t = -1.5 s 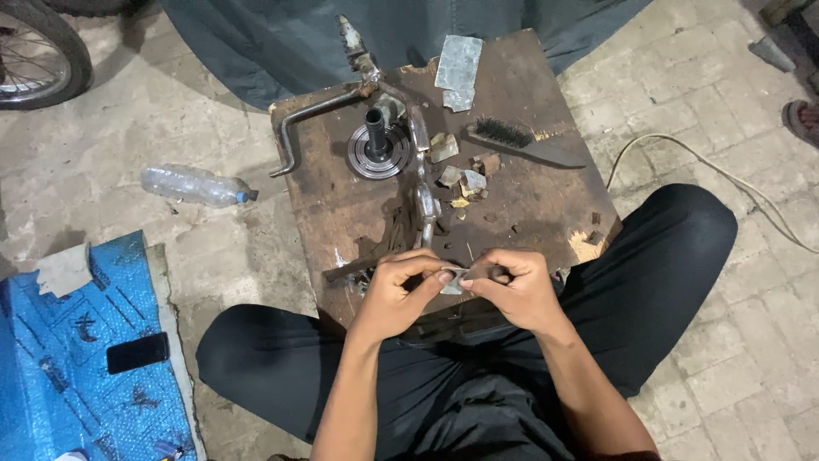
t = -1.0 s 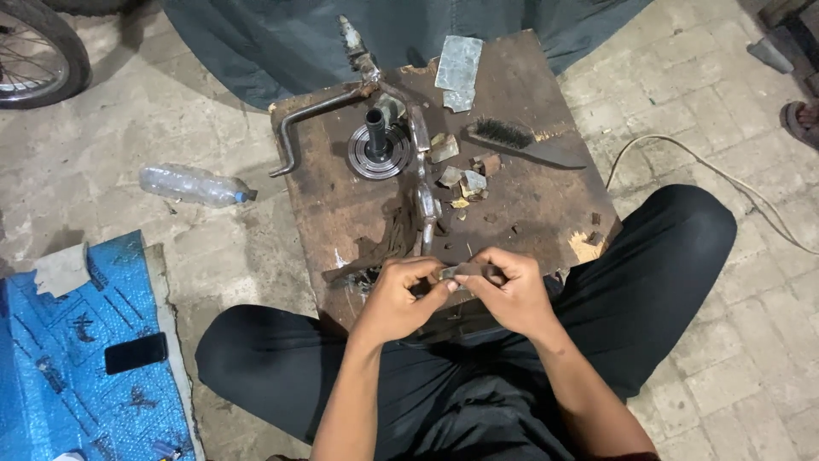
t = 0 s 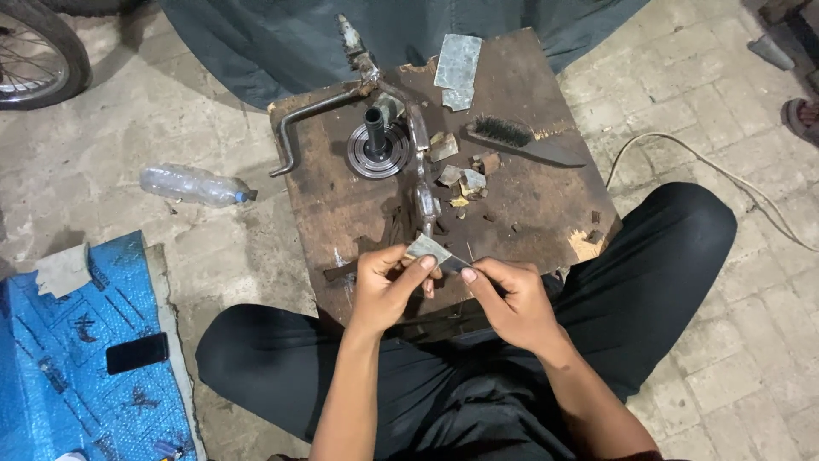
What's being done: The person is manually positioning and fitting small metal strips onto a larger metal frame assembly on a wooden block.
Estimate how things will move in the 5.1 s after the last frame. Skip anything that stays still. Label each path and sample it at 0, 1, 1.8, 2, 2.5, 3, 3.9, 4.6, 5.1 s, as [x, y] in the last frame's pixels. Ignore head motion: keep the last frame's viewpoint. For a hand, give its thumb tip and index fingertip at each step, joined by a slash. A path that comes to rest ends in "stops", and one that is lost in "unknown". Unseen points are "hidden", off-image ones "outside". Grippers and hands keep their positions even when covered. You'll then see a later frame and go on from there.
snap-off cutter blade: [457, 266] [467, 271] [577, 229] [486, 267] [463, 276] [464, 277] [464, 286] [461, 285] [465, 279]
larger sandpaper piece, grey with tan back: [427, 251] [443, 262] [401, 254] [425, 263] [424, 263] [426, 266] [441, 282] stops
left hand: [431, 259]/[430, 273] [450, 270]/[444, 289] [406, 268]/[409, 268] [434, 273]/[434, 281] [431, 270]/[433, 288] [436, 278]/[433, 292] [450, 293]/[423, 316] stops
right hand: [469, 269]/[467, 297] [478, 273]/[475, 298] [588, 249]/[574, 251] [501, 276]/[498, 299] [485, 280]/[486, 309] [487, 282]/[486, 307] [475, 286]/[468, 303] [475, 285]/[466, 303] [475, 282]/[466, 296]

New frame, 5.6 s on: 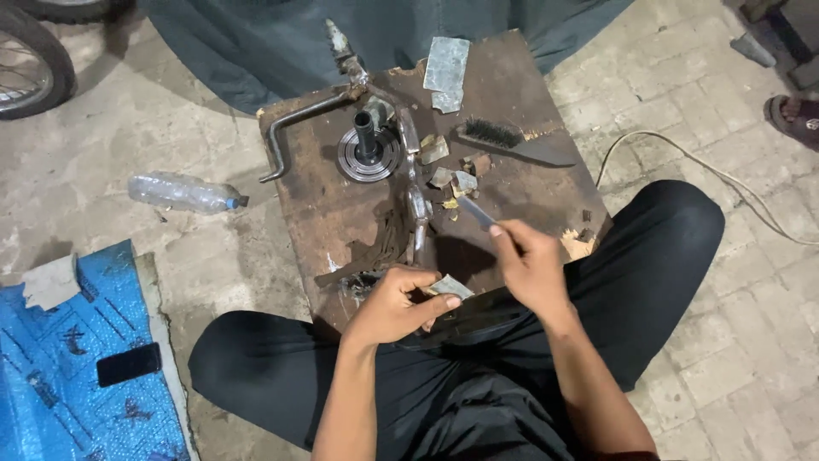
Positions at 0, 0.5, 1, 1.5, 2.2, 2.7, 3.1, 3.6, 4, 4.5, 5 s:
snap-off cutter blade: [476, 213] [474, 224] [479, 231] stops
larger sandpaper piece, grey with tan back: [450, 288] [444, 266] [446, 264] [458, 237] stops
left hand: [456, 296]/[430, 321] [450, 273]/[424, 300] [448, 266]/[429, 295] [441, 261]/[443, 233] [437, 270]/[434, 264] [432, 270]/[432, 256] [432, 261]/[431, 248] [431, 260]/[429, 246] [418, 252]/[413, 235] [409, 255]/[415, 242] [407, 262]/[412, 245]
right hand: [498, 234]/[485, 237] [476, 241]/[475, 221] [480, 240]/[479, 246] [470, 248]/[477, 250] [438, 283]/[442, 260] [434, 283]/[438, 270] [438, 273]/[437, 288] [441, 271]/[442, 284] [436, 270]/[433, 257] [437, 269]/[429, 266] [433, 267]/[429, 267]

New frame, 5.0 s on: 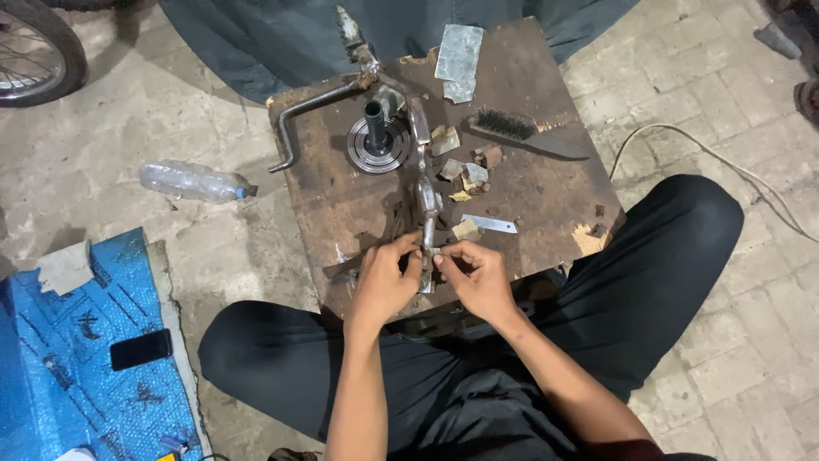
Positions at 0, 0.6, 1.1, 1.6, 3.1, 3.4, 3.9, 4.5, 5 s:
small folded grey sandpaper piece: [431, 256] [430, 239] [430, 236] [431, 247] [433, 241] [433, 253] [431, 245] [424, 233] [426, 245]
right hand: [442, 260]/[437, 260] [434, 242]/[434, 240] [433, 244]/[434, 241] [431, 256]/[435, 256] [434, 247]/[439, 250] [436, 259]/[439, 262] [431, 250]/[435, 253] [425, 239]/[430, 241] [434, 254]/[435, 252]

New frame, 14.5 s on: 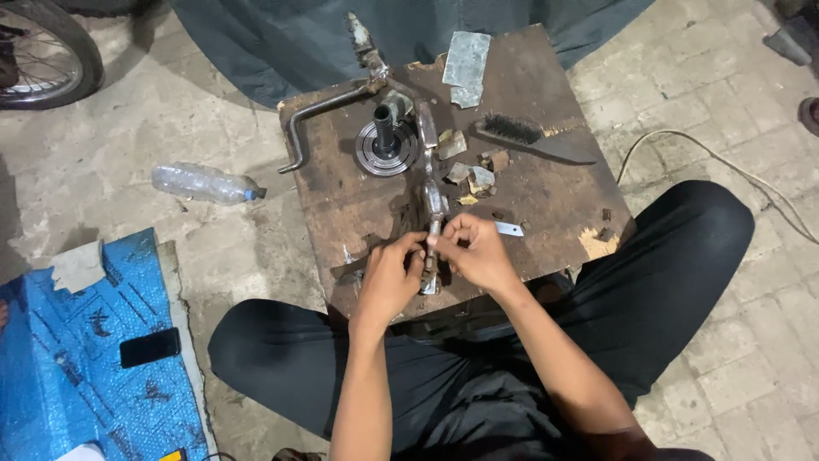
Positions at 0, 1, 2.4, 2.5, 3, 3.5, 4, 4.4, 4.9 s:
right hand: [433, 240]/[446, 243] [433, 233]/[449, 226] [431, 231]/[445, 230] [428, 240]/[444, 229] [428, 248]/[447, 229] [431, 239]/[451, 233] [434, 231]/[450, 223] [433, 238]/[449, 228] [437, 239]/[453, 240]

